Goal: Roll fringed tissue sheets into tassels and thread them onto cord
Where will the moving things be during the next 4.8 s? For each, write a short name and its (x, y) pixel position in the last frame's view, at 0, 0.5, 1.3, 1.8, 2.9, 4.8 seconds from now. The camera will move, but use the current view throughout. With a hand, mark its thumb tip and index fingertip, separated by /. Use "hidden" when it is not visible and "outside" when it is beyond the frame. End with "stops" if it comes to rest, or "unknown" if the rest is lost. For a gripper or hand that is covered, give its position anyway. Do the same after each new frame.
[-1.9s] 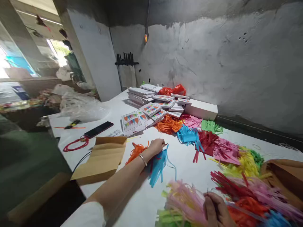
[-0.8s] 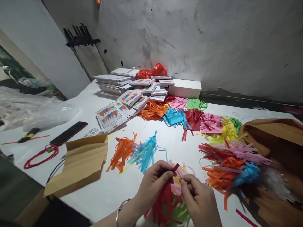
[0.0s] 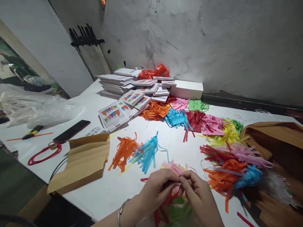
red tissue tassel: (163, 207) (178, 215) (178, 215) (178, 215) (178, 215) hidden
blue tissue tassel: (148, 153) (148, 153) (166, 189) (170, 188) (167, 198) (161, 215)
orange tissue tassel: (125, 152) (125, 152) (125, 152) (125, 152) (125, 152) (162, 181)
multicolored tassel garland: (178, 199) (179, 187) (184, 189) (184, 191) (180, 190) (177, 191)
white cord: (195, 170) (204, 165) (186, 173) (186, 173) (219, 206) (184, 176)
left hand: (179, 182)/(183, 185) (168, 138)/(168, 139) (182, 172)/(177, 169) (180, 168)/(178, 168) (181, 178)/(180, 179) (169, 162)/(166, 165)
right hand: (179, 177)/(176, 182) (208, 169)/(206, 170) (187, 179)/(183, 179) (187, 178)/(182, 177) (185, 179)/(181, 176) (187, 185)/(183, 180)

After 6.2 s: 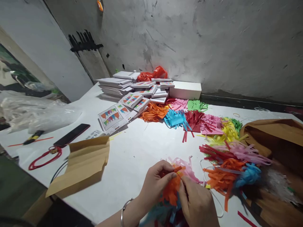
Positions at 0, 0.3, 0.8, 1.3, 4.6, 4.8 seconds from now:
orange tissue tassel: (173, 187) (173, 187) (170, 194) (171, 186) hidden hidden
multicolored tassel garland: (180, 195) (179, 199) (179, 199) (179, 198) (155, 160) (150, 163)
white cord: (217, 202) (218, 203) (219, 204) (191, 167) (250, 206) (226, 200)
left hand: (176, 174)/(172, 174) (175, 175)/(173, 177) (178, 181)/(176, 183) (169, 188)/(175, 178) (148, 127)/(147, 125) (160, 155)/(167, 142)
right hand: (183, 184)/(181, 178) (183, 181)/(179, 179) (180, 175)/(179, 170) (187, 171)/(185, 174) unknown

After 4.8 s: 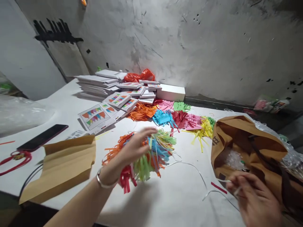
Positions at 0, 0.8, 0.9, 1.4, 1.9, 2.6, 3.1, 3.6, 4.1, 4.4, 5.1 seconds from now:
multicolored tassel garland: (143, 156) (143, 156) (143, 156) (139, 160) (134, 156) (140, 159) (149, 154) (153, 155) (164, 143) (165, 148) (167, 152)
white cord: (202, 174) (135, 168) (131, 172) (130, 175) (134, 152) (133, 147) (130, 153) (134, 135) (125, 125) (138, 126) (173, 162)
left hand: (152, 145)/(157, 134) (69, 151)/(74, 156) (98, 157)/(98, 162) (134, 139)/(139, 133) (114, 128)/(119, 131) (119, 131)/(123, 134) (101, 126)/(105, 132) (103, 119)/(106, 124) (87, 111)/(84, 118) (109, 109)/(110, 118) (164, 162)/(174, 164)

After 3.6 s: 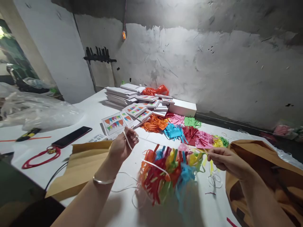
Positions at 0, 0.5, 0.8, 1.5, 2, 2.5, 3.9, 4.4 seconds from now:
multicolored tassel garland: (169, 170) (181, 158) (180, 164) (181, 169) (182, 180) (176, 204) (156, 179) (162, 200)
white cord: (154, 146) (148, 136) (156, 138) (187, 181) (205, 163) (198, 166) (174, 149) (207, 169)
left hand: (128, 128)/(132, 133) (119, 120)/(119, 127) (135, 120)/(136, 129) (178, 179)/(189, 183) (183, 161)/(189, 159) (197, 169)/(196, 176) (171, 150)/(169, 156) (182, 177)/(188, 160)
right hand: (207, 155)/(208, 162) (216, 145)/(215, 150) (206, 135)/(207, 142) (185, 188)/(189, 202) (223, 168)/(220, 177) (198, 156)/(201, 167) (175, 149)/(174, 156) (169, 186)/(170, 166)

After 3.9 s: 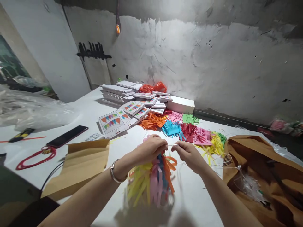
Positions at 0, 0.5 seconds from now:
multicolored tassel garland: (152, 177) (158, 196)
white cord: (170, 146) (203, 165)
left hand: (167, 147)/(166, 153) (177, 174)/(184, 156)
right hand: (172, 146)/(171, 153) (165, 183)/(167, 163)

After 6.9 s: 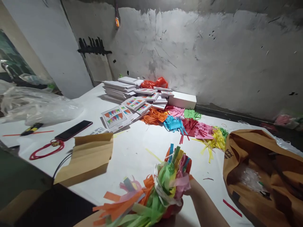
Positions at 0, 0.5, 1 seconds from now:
white cord: hidden (167, 174) (161, 181)

